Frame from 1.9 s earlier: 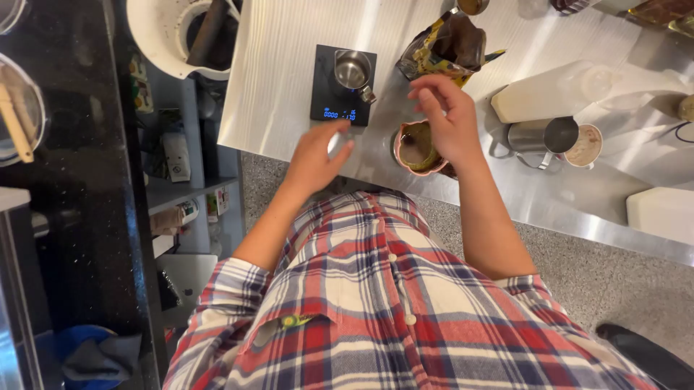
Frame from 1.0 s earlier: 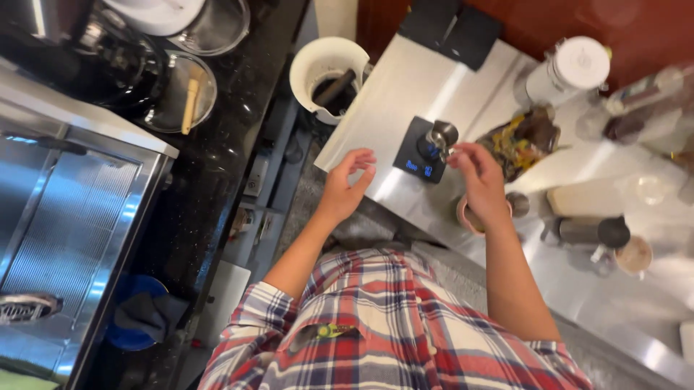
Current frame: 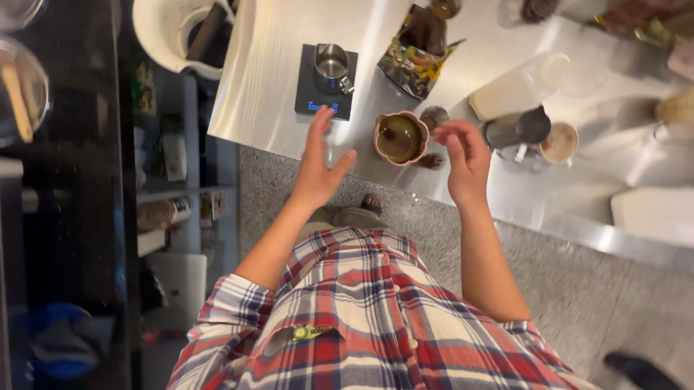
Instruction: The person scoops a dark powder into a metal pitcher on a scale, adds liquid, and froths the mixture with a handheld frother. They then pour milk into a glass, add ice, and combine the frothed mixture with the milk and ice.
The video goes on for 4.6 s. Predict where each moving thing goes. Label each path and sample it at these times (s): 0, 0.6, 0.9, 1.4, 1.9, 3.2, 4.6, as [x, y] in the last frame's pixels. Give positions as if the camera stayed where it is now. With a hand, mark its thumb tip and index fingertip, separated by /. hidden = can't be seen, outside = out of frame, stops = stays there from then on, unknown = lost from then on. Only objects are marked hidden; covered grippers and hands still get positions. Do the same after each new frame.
yellow and brown powder bag: [418, 52] [418, 52] [418, 52] [418, 52] [418, 52] [323, 29] [340, 48]
left hand: [355, 155]/[328, 111] [315, 178]/[280, 162] [254, 233]/[223, 214] [257, 220]/[246, 190] [335, 79]/[337, 47] [316, 82]/[323, 60] [343, 76]/[339, 46]
right hand: [451, 136]/[447, 126] [353, 149]/[344, 147] [281, 197]/[273, 195] [319, 173]/[315, 162] [363, 80]/[365, 55] [345, 81]/[353, 78] [355, 60]/[352, 51]

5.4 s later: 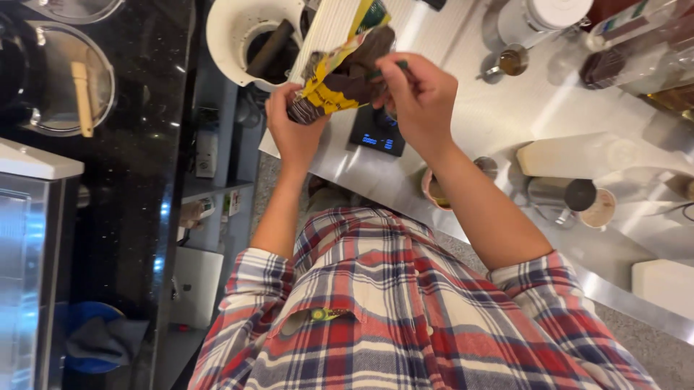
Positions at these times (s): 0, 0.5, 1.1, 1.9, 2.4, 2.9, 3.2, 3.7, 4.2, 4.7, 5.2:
yellow and brown powder bag: [338, 78] [316, 99] [313, 94] [315, 94] [312, 96] [311, 94] [313, 97] [313, 98] [319, 98] [322, 106] [322, 103]
long green-handled spoon: [388, 69] [344, 89] [348, 87] [407, 118] [376, 128] [417, 108] [351, 109] [334, 97] [341, 104] [348, 110] [368, 106]
left hand: [330, 113]/[301, 88] [300, 123]/[278, 95] [298, 122]/[277, 90] [307, 123]/[286, 89] [305, 124]/[285, 89] [306, 121]/[284, 72] [312, 126]/[290, 73] [308, 123]/[293, 75] [311, 127]/[300, 81] [316, 133]/[301, 81] [322, 131]/[302, 77]
right hand: [386, 65]/[379, 65] [372, 84]/[368, 84] [395, 79]/[388, 80] [449, 121]/[444, 120] [384, 144]/[387, 137] [464, 123]/[459, 122] [386, 114]/[384, 110] [354, 105]/[355, 99] [308, 122]/[307, 117] [391, 108]/[384, 110] [415, 108]/[409, 109]

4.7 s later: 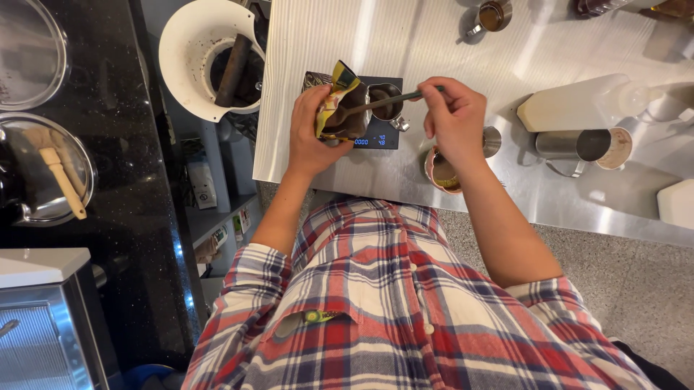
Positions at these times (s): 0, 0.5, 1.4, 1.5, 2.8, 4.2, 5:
long green-handled spoon: [380, 103] [402, 93] [427, 107] [428, 106] hidden [438, 105] [441, 107]
left hand: [350, 136]/[329, 88] [356, 131]/[328, 84] [348, 125]/[327, 77] [348, 125]/[327, 77] [351, 133]/[335, 82] [348, 124]/[326, 71] [354, 125]/[331, 71]
right hand: [425, 88]/[417, 92] [454, 81]/[446, 84] [455, 116]/[456, 111] [458, 114]/[460, 110] [356, 102]/[356, 98] [474, 113]/[472, 111] [483, 113]/[481, 111]

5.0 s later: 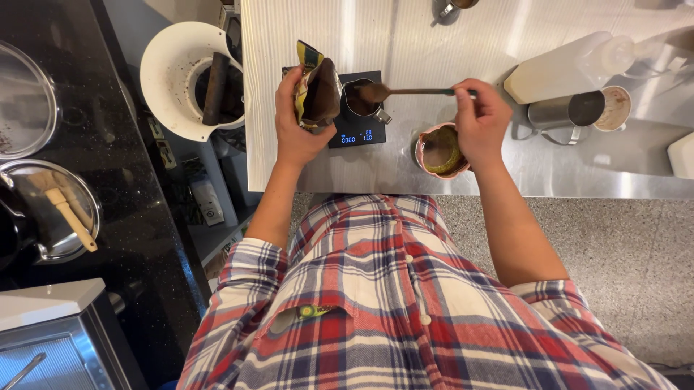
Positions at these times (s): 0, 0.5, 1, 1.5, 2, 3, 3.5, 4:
yellow and brown powder bag: [318, 92] [316, 90] [315, 88] [318, 87] [321, 77] [318, 34] [326, 32] [340, 8]
long green-handled spoon: [416, 91] [413, 90] [425, 82] [411, 69] hidden hidden hidden hidden
left hand: [331, 121]/[298, 70] [329, 120]/[297, 68] [329, 119]/[296, 69] [335, 119]/[302, 66] [332, 112]/[286, 69] [332, 47]/[301, 29] [336, 48]/[307, 25] [350, 23]/outside
right hand: [459, 91]/[458, 89] [457, 91]/[455, 89] [477, 79]/[472, 81] [480, 56]/[471, 59] [466, 75]/[452, 83] [580, 92]/[562, 96] [574, 90]/[558, 92] [537, 103]/[534, 100]

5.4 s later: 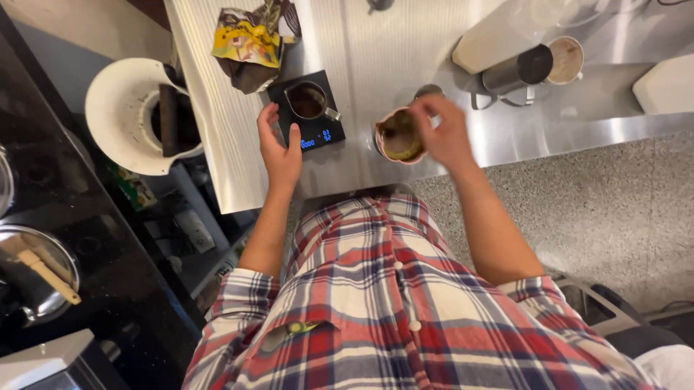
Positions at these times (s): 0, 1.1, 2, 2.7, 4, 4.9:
small conical metal measuring cup: [429, 94] [381, 80] [205, 266] [116, 370] outside outside
left hand: [295, 126]/[273, 105] [287, 181]/[286, 177] [237, 331]/[233, 323] outside outside outside
right hand: [415, 111]/[415, 110] [388, 97]/[382, 104] [262, 228]/[264, 235] [165, 324]/[167, 317] outside outside

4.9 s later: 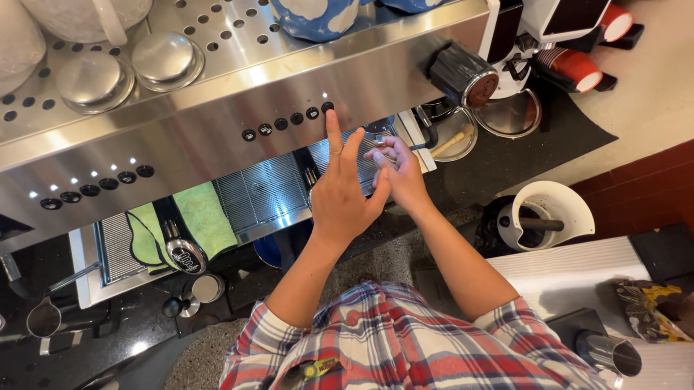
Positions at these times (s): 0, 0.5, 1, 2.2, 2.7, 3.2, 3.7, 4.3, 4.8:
small conical metal measuring cup: [376, 128] [388, 147] [421, 144] [652, 179] [660, 192] [656, 190] stops
left hand: [384, 171]/[356, 129] [388, 188]/[365, 152] [403, 247]/[402, 236] [529, 249]/[552, 216] [531, 211]/[532, 188] [529, 227]/[540, 171] [516, 226]/[544, 171] stops
right hand: [375, 153]/[377, 142] [388, 171]/[389, 161] [437, 169]/[432, 173] [644, 215]/[636, 216] [647, 222]/[639, 224] [644, 220]/[638, 222] stops

